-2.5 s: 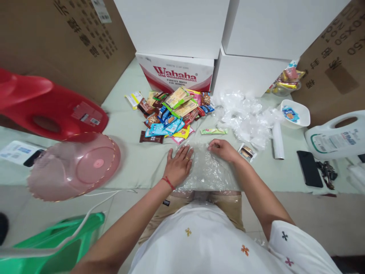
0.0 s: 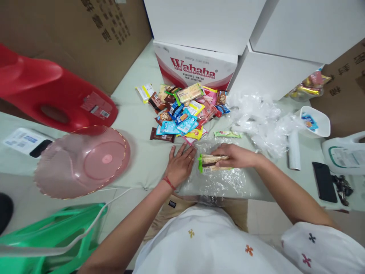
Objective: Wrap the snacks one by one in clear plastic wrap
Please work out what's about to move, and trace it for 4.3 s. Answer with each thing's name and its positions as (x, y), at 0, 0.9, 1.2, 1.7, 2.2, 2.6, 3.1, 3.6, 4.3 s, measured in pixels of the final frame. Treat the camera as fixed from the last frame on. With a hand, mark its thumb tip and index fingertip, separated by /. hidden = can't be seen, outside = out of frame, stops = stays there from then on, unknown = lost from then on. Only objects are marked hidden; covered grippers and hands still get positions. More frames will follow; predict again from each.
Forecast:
clear plastic wrap sheet: (220, 177) (220, 177) (217, 175) (222, 159) (221, 162) (224, 166) (233, 166) (229, 168) (220, 163)
left hand: (193, 160)/(198, 150) (187, 175)/(192, 164) (186, 198)/(193, 197) (187, 153)/(185, 148) (209, 169)/(217, 163) (186, 163)/(193, 163) (209, 161)/(209, 164) (215, 169)/(217, 167) (198, 161)/(201, 159)
right hand: (215, 164)/(211, 161) (232, 185)/(225, 173) (238, 198)/(231, 193) (239, 148)/(234, 144) (213, 144)/(212, 143) (216, 176)/(210, 174) (215, 180)/(214, 180) (238, 167)/(240, 165) (205, 176)/(209, 159)

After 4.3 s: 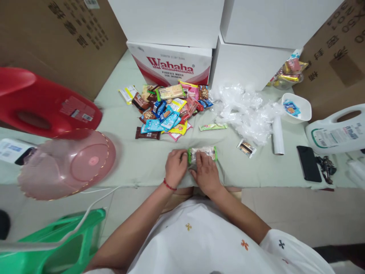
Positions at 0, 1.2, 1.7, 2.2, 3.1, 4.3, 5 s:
clear plastic wrap sheet: (203, 154) (220, 160) (259, 130) (292, 106) stops
green-ended cracker packs: (203, 155) (220, 160) (260, 130) (292, 106) stops
clear plastic wrap sheet: hidden hidden hidden (282, 117) (218, 158) (211, 159) (196, 158)
left hand: (184, 154)/(187, 153) (220, 155)/(216, 149) (188, 171)/(186, 169) (192, 169)/(188, 169) (215, 160)/(209, 163) (186, 149)/(187, 157) (185, 153)/(189, 158)
right hand: (192, 168)/(195, 152) (227, 156)/(226, 149) unknown

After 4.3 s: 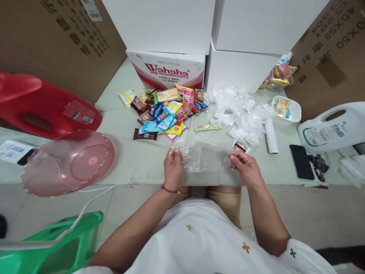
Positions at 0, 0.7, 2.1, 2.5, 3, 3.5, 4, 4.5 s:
clear plastic wrap sheet: (204, 158) (191, 157) (200, 166) (204, 160) (209, 154) (203, 157) (203, 161) (201, 163)
left hand: (180, 147)/(181, 156) (178, 151)/(183, 157) (185, 163)/(176, 147) (172, 162)/(161, 148) (183, 151)/(191, 150) (180, 155)/(186, 151) (179, 155)/(185, 150) (185, 162)/(189, 150)
right hand: (229, 156)/(227, 156) (195, 154)/(193, 145) (202, 153)/(203, 152) (219, 144)/(223, 149) (228, 139)/(229, 136) (219, 169)/(211, 170) (224, 189)/(214, 191) (242, 184)/(234, 187)

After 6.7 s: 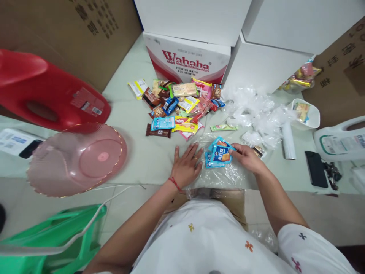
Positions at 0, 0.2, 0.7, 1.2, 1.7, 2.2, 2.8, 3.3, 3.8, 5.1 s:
clear plastic wrap sheet: (220, 167) (220, 167) (220, 167) (220, 167) (220, 167) (229, 164) (220, 171) (214, 171) (217, 169) (211, 160)
light blue snack packets: (218, 154) (216, 157) (215, 163) (215, 163) (215, 163) (224, 168) (221, 170) (220, 166) (224, 163) (217, 161)
light blue snack packet: (163, 123) (163, 123) (159, 124) (219, 142) (214, 154) (219, 155) (213, 156) (217, 155) (218, 157) (212, 157)
left hand: (200, 162)/(205, 150) (200, 162)/(205, 150) (200, 163)/(202, 153) (200, 162)/(204, 150) (199, 164)/(206, 153) (217, 165)/(221, 159) (216, 162)/(217, 147) (218, 155)/(216, 156) (218, 159)/(220, 160) (208, 172)/(213, 158)
right hand: (226, 151)/(223, 153) (221, 156)/(217, 155) (168, 127)/(165, 124) (222, 142)/(218, 136) (223, 151)/(219, 144) (222, 142)/(220, 143) (219, 165)/(215, 165) (218, 170)/(218, 160) (225, 162)/(221, 155) (221, 151)/(220, 152)

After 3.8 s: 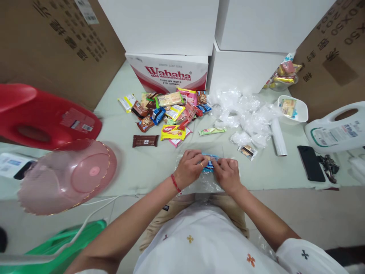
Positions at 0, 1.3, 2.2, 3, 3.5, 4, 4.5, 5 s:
clear plastic wrap sheet: (206, 174) (200, 165) (199, 161) (211, 162) (204, 158) (214, 160) (214, 161) (308, 110)
light blue snack packets: (208, 167) (202, 165) (199, 163) (208, 163) (204, 158) (214, 161) (214, 163) (308, 110)
light blue snack packet: (208, 161) (202, 162) (199, 159) (207, 160) (204, 156) (213, 158) (214, 160) (308, 110)
left hand: (205, 163)/(207, 164) (194, 177)/(199, 162) (186, 157)/(186, 158) (200, 161)/(205, 158) (202, 160)/(203, 147) (218, 173)/(215, 157) (214, 159)/(204, 156) (199, 163)/(191, 159)
right hand: (215, 166)/(210, 159) (211, 155)/(211, 156) (213, 156)/(208, 150) (221, 163)/(221, 156) (209, 159)/(205, 158) (216, 160)/(212, 155) (221, 163)/(216, 159) (304, 111)/(295, 114)

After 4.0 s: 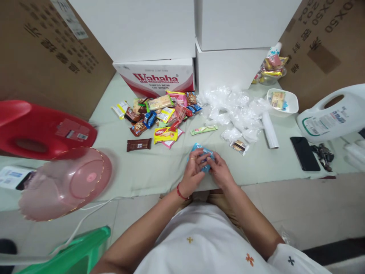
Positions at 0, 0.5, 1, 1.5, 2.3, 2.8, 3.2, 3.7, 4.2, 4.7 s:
clear plastic wrap sheet: (202, 157) (203, 159) (293, 102) (284, 102) stops
light blue snack packets: (202, 158) (203, 161) (293, 102) (284, 102) stops
light blue snack packet: (201, 155) (203, 158) (293, 102) (284, 102) stops
clear plastic wrap sheet: (230, 135) (230, 135) (230, 135) (230, 135) (213, 148) (230, 132) (211, 146) (214, 152) (214, 151) (217, 156)
left hand: (207, 170)/(204, 154) (203, 157)/(195, 154) (188, 161)/(183, 158) (167, 178)/(161, 176) (212, 150)/(209, 151) (203, 149)/(200, 147) (206, 146)/(202, 151) (203, 148)/(201, 146) (207, 152)/(204, 157) (201, 157)/(197, 160)
right hand: (205, 157)/(203, 153) (210, 159)/(208, 156) (290, 101)/(282, 105) unknown

